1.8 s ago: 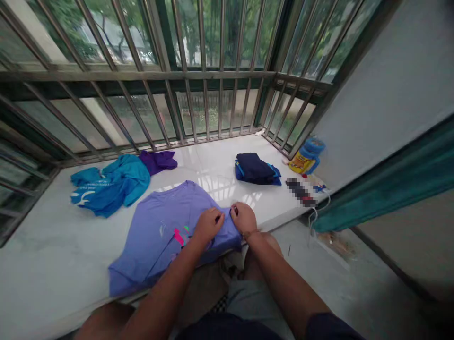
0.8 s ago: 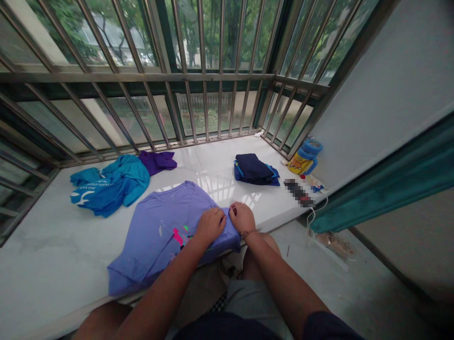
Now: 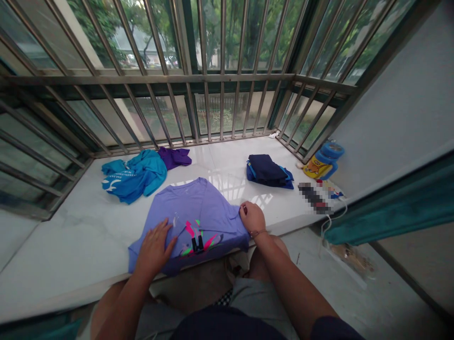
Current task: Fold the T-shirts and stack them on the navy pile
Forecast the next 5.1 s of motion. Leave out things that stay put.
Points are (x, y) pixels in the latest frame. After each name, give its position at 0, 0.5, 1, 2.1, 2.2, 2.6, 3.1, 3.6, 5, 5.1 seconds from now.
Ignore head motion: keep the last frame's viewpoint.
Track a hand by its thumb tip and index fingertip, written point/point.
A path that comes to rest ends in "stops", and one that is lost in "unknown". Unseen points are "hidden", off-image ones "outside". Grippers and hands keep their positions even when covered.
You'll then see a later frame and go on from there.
lavender printed T-shirt: (188, 224) (191, 223) (191, 223) (205, 218) stops
left hand: (174, 236)/(172, 226) (176, 235)/(174, 223) (177, 234)/(175, 221) (193, 227)/(191, 215) stops
right hand: (242, 207)/(242, 208) (208, 237)/(211, 223) (199, 228)/(204, 226) (220, 217)/(220, 204) stops

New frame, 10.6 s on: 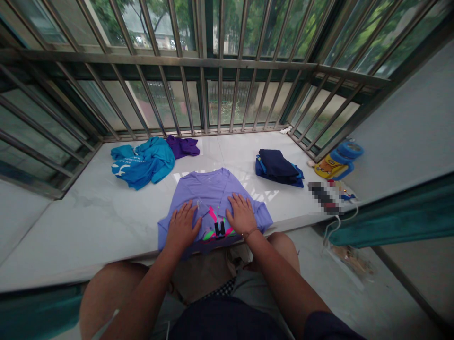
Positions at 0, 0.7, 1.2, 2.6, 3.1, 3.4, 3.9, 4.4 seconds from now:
lavender printed T-shirt: (212, 209) (212, 208) (212, 209) (213, 199) (215, 202) (213, 203) stops
left hand: (198, 218)/(197, 207) (198, 218)/(197, 207) (198, 218)/(197, 206) (203, 189)/(200, 178) (198, 165)/(193, 163) (198, 164)/(196, 164) (200, 166)/(198, 164) (196, 176)/(203, 164)
right hand: (227, 210)/(228, 198) (227, 209)/(228, 198) (227, 209)/(228, 197) (224, 186)/(227, 176) (224, 185)/(226, 176) unknown

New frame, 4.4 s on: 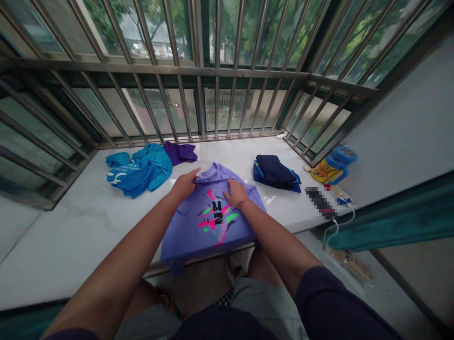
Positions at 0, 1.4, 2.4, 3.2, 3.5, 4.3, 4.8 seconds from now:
left hand: (194, 183)/(201, 170) (192, 222)/(196, 220) (185, 199)/(184, 189) (170, 206)/(169, 196) (164, 213)/(161, 204) (171, 258)/(173, 265) (175, 254)/(179, 263)
right hand: (226, 190)/(227, 180) (250, 206)/(242, 203) (221, 221)/(220, 207) (220, 216)/(219, 202) (219, 213)/(219, 200) (217, 207)/(216, 195) (217, 208)/(216, 195)

